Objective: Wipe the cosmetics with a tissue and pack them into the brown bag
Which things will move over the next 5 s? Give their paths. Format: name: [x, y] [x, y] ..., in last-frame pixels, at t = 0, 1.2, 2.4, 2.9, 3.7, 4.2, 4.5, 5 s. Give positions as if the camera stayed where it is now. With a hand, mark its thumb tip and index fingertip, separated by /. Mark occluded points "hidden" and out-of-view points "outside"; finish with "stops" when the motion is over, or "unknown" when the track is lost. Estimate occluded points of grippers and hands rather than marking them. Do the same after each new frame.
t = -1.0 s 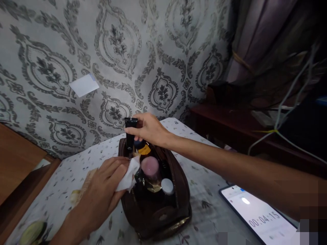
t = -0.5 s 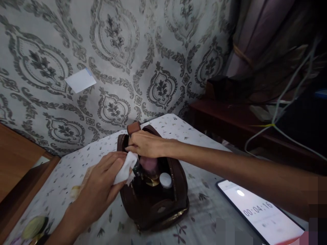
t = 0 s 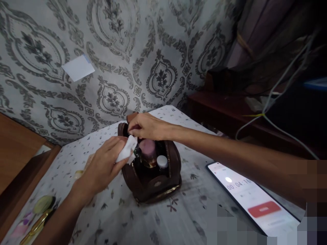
white tissue: [128, 149] [102, 231] outside [61, 224] outside outside [40, 244] outside
brown cosmetic bag: [151, 162] [142, 163] stops
brown and gold cosmetic bottle: hidden [59, 227] [59, 227] [61, 218] outside outside outside [64, 233]
left hand: [128, 153]/[130, 150] [97, 241]/[105, 219] outside/[66, 239] [60, 229]/[61, 212] outside/[78, 229] [22, 242]/outside outside/[52, 215] outside/[65, 228]
right hand: [132, 133]/[131, 138] [261, 235]/[282, 204] unknown

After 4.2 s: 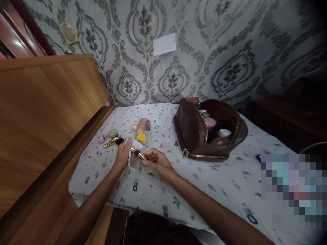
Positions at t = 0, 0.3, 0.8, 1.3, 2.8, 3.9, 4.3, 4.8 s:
white tissue: [133, 150] [139, 144] [146, 153] [142, 172] [147, 143] hidden hidden hidden
brown and gold cosmetic bottle: [138, 154] [143, 154] [154, 144] [150, 152] [163, 151] [228, 128] [225, 128] [221, 128]
left hand: [132, 138]/[132, 148] [139, 141]/[142, 135] [146, 158]/[147, 145] [148, 150]/[149, 159] [151, 139]/[150, 141] [215, 155]/[223, 147] [216, 156]/[226, 142] [200, 159]/[209, 149]
right hand: [142, 162]/[145, 158] [143, 161]/[144, 156] [150, 150]/[150, 147] [149, 154]/[146, 144] [171, 155]/[171, 154] [229, 128]/[225, 132] [217, 135]/[220, 141] [228, 125]/[217, 126]

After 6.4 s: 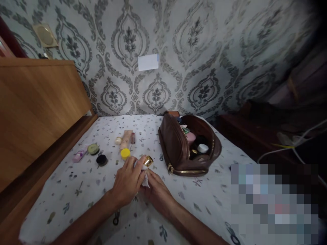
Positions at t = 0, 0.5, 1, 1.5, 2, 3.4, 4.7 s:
white tissue: [145, 177] [144, 172] [120, 187] hidden hidden [147, 187] [197, 175]
shiny gold mascara tube: [147, 163] [143, 160] [133, 184] [138, 177] [143, 170] [158, 160] [213, 142]
left hand: [143, 169]/[146, 157] [144, 162]/[142, 152] [145, 161]/[134, 173] [153, 175]/[155, 172] unknown
right hand: [146, 170]/[138, 169] [144, 172]/[141, 173] [140, 188]/[134, 183] [142, 183]/[145, 188] [147, 177]/[144, 180] [157, 169]/[156, 170] [214, 142]/[214, 142]

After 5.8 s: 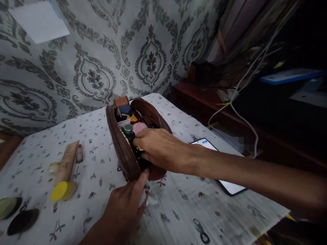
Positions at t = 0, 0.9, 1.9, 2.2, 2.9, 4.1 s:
white tissue: [144, 195] [121, 226] [16, 224] [67, 152] hidden [74, 221]
shiny gold mascara tube: [138, 148] [144, 154] hidden hidden hidden hidden
pink lip gloss tube: [80, 153] [80, 153] [80, 153] hidden hidden [103, 211]
left hand: [145, 192]/[148, 167] [127, 222]/[132, 195] [12, 220]/[29, 208] [71, 149]/[73, 147] [79, 152]/[86, 147] [77, 205]/[78, 193]
right hand: [145, 149]/[143, 153] [158, 175]/[147, 161] [81, 229]/[95, 216] [65, 228]/[82, 217] [74, 225]/[87, 209] outside/[79, 213]

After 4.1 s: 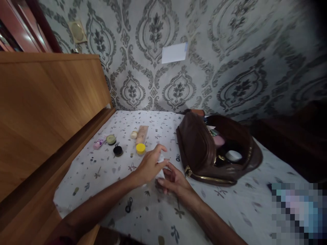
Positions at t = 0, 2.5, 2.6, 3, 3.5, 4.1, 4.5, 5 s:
white tissue: [161, 167] [157, 161] [162, 169] [224, 187] [222, 182] [221, 183] [213, 185] [142, 180]
pink lip gloss tube: [162, 178] [165, 173] [173, 178] [265, 163] [228, 165] [218, 160] hidden hidden
left hand: [166, 159]/[167, 153] [163, 158]/[162, 155] [169, 158]/[166, 154] [214, 190]/[228, 165] [219, 185]/[236, 167] [219, 188]/[233, 167] [202, 185]/[222, 177] [147, 172]/[140, 173]
right hand: [156, 179]/[157, 166] [178, 174]/[175, 171] [193, 178]/[186, 173] [278, 155]/[273, 151] [236, 159]/[231, 160] [234, 154]/[229, 157] [244, 180]/[233, 175] [229, 185]/[225, 175]

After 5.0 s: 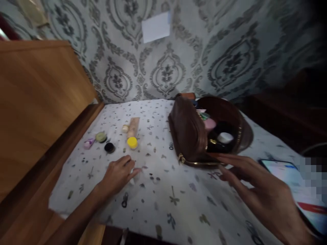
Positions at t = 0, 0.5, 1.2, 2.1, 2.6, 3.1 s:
white tissue: [133, 176] [103, 156] [113, 154] [138, 155] [145, 165] [140, 166]
small jar with yellow lid: [132, 143] [132, 143] [132, 143] hidden hidden [142, 165]
left hand: [137, 167]/[131, 169] [102, 144]/[104, 140] [111, 146]/[111, 147] [136, 146]/[135, 143] [144, 154]/[145, 149] [144, 146]/[143, 145]
right hand: [219, 170]/[214, 160] [181, 173]/[179, 169] [133, 181]/[129, 184] [145, 165]/[144, 154] [135, 177]/[143, 164] [144, 188]/[143, 162]

